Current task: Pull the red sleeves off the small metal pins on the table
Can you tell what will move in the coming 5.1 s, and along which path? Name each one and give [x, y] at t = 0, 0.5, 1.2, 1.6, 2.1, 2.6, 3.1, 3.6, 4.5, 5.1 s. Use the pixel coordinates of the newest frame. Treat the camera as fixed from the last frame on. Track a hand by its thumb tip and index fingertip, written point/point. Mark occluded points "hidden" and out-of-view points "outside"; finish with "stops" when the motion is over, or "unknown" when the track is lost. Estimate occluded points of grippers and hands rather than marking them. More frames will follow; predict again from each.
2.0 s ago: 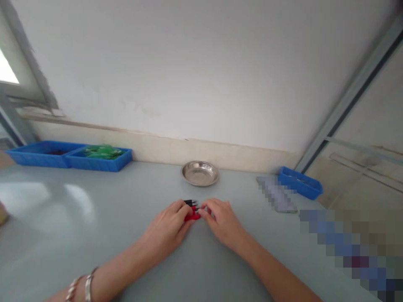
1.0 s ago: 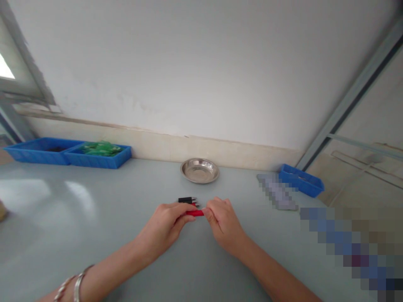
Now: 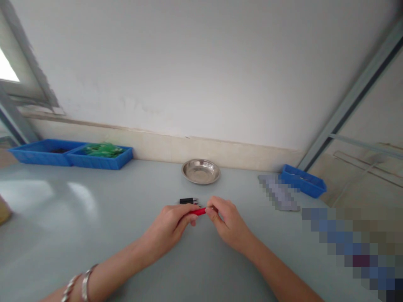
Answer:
pen with red sleeve: [197, 212] [198, 212] [194, 217] [192, 228] stops
left hand: [197, 216]/[203, 215] [196, 215]/[203, 212] [194, 220]/[197, 217] [194, 229]/[195, 226] [190, 215]/[191, 212] [186, 214]/[187, 212] [194, 214]/[196, 208] [194, 210]/[196, 209] stops
right hand: [207, 209]/[209, 217] [208, 206]/[211, 218] [237, 199]/[234, 198] [239, 201]/[236, 203] [225, 199]/[224, 198] [213, 206]/[214, 208] [209, 206]/[213, 219] [209, 207]/[210, 212] stops

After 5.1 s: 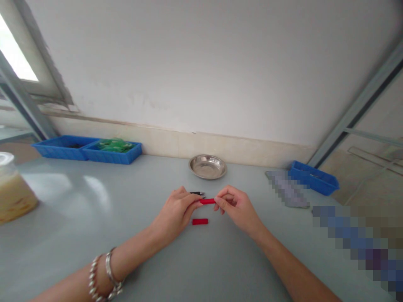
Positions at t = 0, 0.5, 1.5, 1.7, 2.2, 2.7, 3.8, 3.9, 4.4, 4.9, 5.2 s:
pen with red sleeve: [207, 201] [205, 197] [199, 207] stops
small metal tip: [207, 201] [207, 201] [207, 201] [207, 201] [207, 201] [207, 200] hidden hidden [217, 197] hidden hidden
left hand: [202, 203]/[204, 204] [198, 199]/[198, 210] [193, 206]/[195, 207] [193, 206]/[195, 207] [195, 205]/[197, 209] [190, 203]/[193, 200] [198, 202]/[200, 202] [200, 204]/[202, 201] [201, 201]/[201, 203] [199, 202]/[201, 203] [201, 203]/[200, 210]
right hand: [216, 199]/[217, 202] [221, 198]/[220, 199] [233, 202]/[230, 203] [233, 202]/[230, 201] [234, 202]/[229, 201] [232, 202]/[228, 198] [218, 195]/[220, 207] [218, 195]/[221, 207] [215, 203]/[218, 201] [214, 202]/[217, 204] [214, 205]/[214, 208]

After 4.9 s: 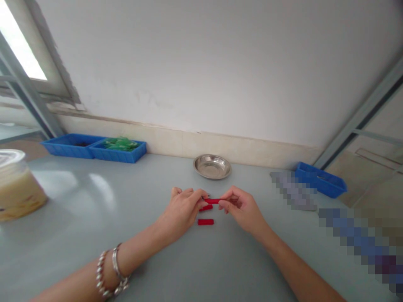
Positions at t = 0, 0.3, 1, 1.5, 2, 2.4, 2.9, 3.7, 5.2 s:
pen with red sleeve: [212, 201] [211, 204] [207, 210] [210, 208] [208, 209] [202, 195] [203, 204] [204, 211] [204, 211]
pen with black sleeve: [201, 198] [201, 198] [201, 198] [201, 198] [201, 198] [201, 198] [201, 198] [199, 199] [213, 203]
small metal tip: hidden hidden hidden hidden [217, 206] [231, 199] hidden hidden hidden
small metal tip: [208, 197] [208, 197] [208, 197] [208, 197] [208, 197] [208, 197] [208, 197] [208, 198] [222, 201]
left hand: [204, 201]/[207, 202] [207, 203]/[206, 210] [204, 208]/[190, 220] [208, 209]/[197, 221] [208, 207]/[194, 222] [199, 196]/[197, 198] [195, 204]/[198, 203] [195, 202]/[198, 198] [204, 203]/[208, 202]
right hand: [220, 202]/[222, 204] [221, 205]/[220, 208] [222, 211]/[216, 217] [219, 204]/[219, 200] [218, 206]/[220, 209] [231, 199]/[232, 202] [237, 203]/[235, 206] [233, 201]/[232, 200] [219, 205]/[221, 204]

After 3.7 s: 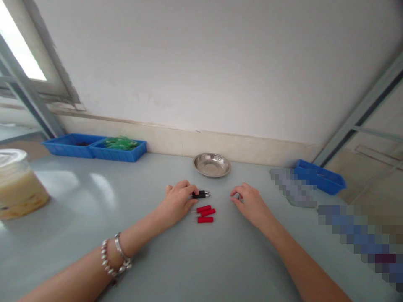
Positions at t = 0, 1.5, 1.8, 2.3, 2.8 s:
pen with black sleeve: [199, 196] [213, 199] [213, 199] [212, 198] [205, 196]
small metal tip: [208, 195] [222, 197] [223, 197] [225, 196] [227, 196]
left hand: [195, 200]/[198, 196] [204, 200]/[208, 199] [205, 200]/[209, 199] [207, 197]/[211, 194] [205, 193]/[203, 204]
right hand: [233, 198]/[231, 197] [219, 201]/[221, 200] [221, 194]/[223, 200] [222, 198]/[223, 199] [227, 197]/[227, 199]

